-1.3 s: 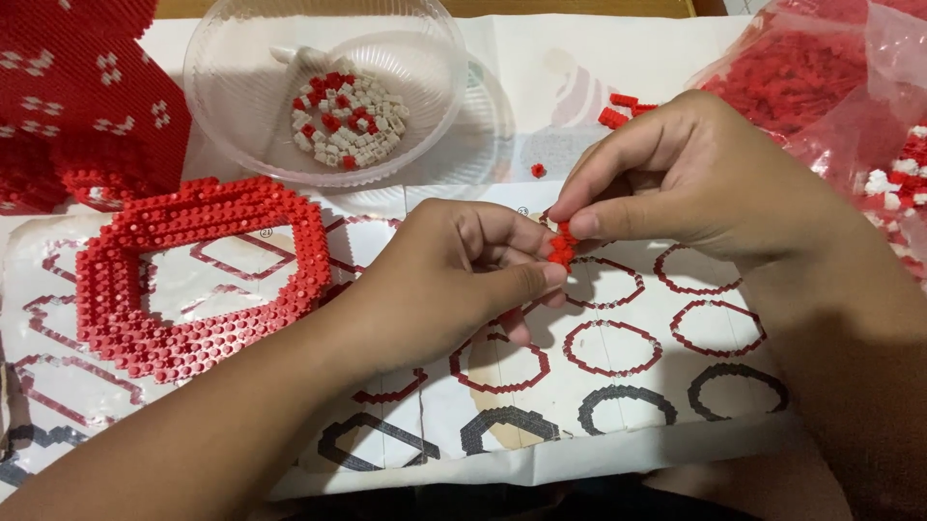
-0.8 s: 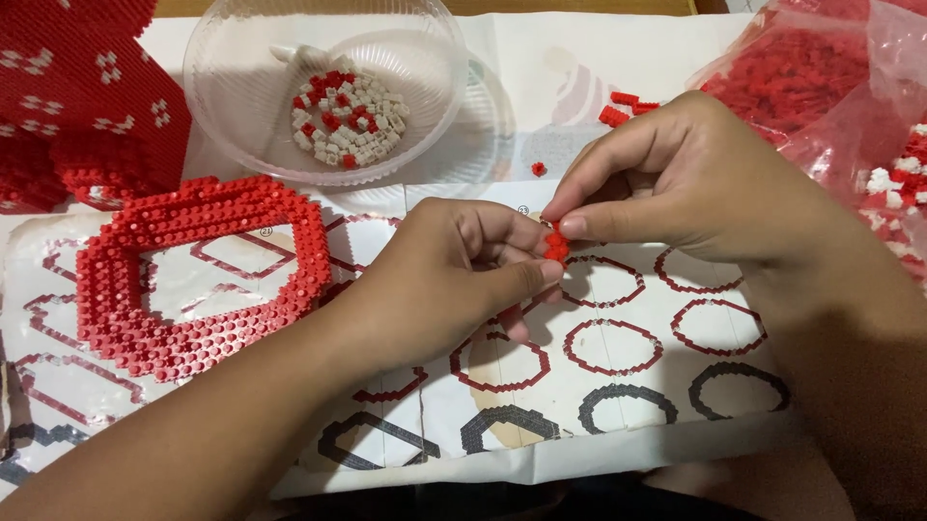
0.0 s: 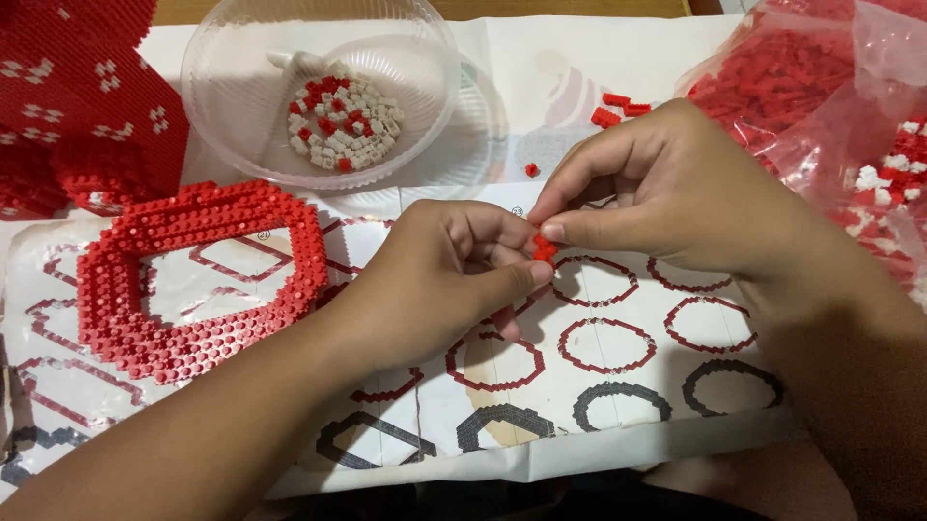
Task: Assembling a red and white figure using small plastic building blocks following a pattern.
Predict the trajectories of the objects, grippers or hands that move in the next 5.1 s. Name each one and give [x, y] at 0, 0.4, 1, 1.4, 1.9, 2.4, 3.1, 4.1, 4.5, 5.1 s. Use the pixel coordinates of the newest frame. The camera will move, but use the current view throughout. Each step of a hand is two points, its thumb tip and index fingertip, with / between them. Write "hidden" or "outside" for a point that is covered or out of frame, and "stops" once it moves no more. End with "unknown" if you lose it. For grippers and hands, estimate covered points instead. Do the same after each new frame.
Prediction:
left hand: [552, 273]/[561, 261] [555, 269]/[567, 251] [553, 271]/[561, 259] [550, 271]/[557, 262] [547, 267]/[555, 255] [555, 272]/[545, 272] [554, 277]/[537, 280] [551, 274]/[551, 278] [551, 275]/[545, 277] [545, 275]/[552, 268]
right hand: [546, 234]/[532, 224] [558, 213]/[553, 211] [545, 226]/[545, 220] [545, 227]/[544, 220] [541, 223]/[541, 215] [557, 138]/[578, 157] [810, 37]/[774, 73] outside outside outside

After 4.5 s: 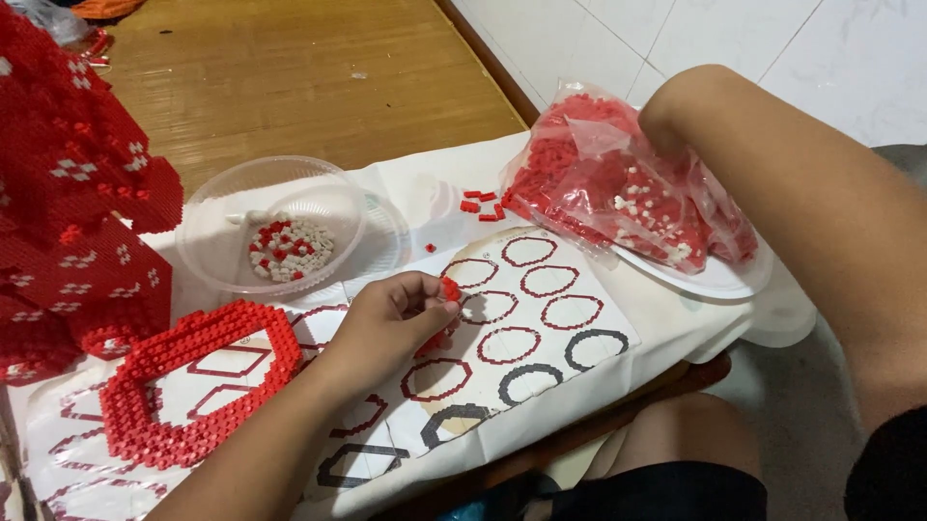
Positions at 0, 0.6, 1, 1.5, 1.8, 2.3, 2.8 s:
right hand: [679, 172]/[681, 158] [683, 181]/[681, 165] [685, 177]/[685, 164] [689, 168]/[693, 159] [692, 166]/[700, 158] [693, 144]/[687, 155] [593, 83]/[579, 87]

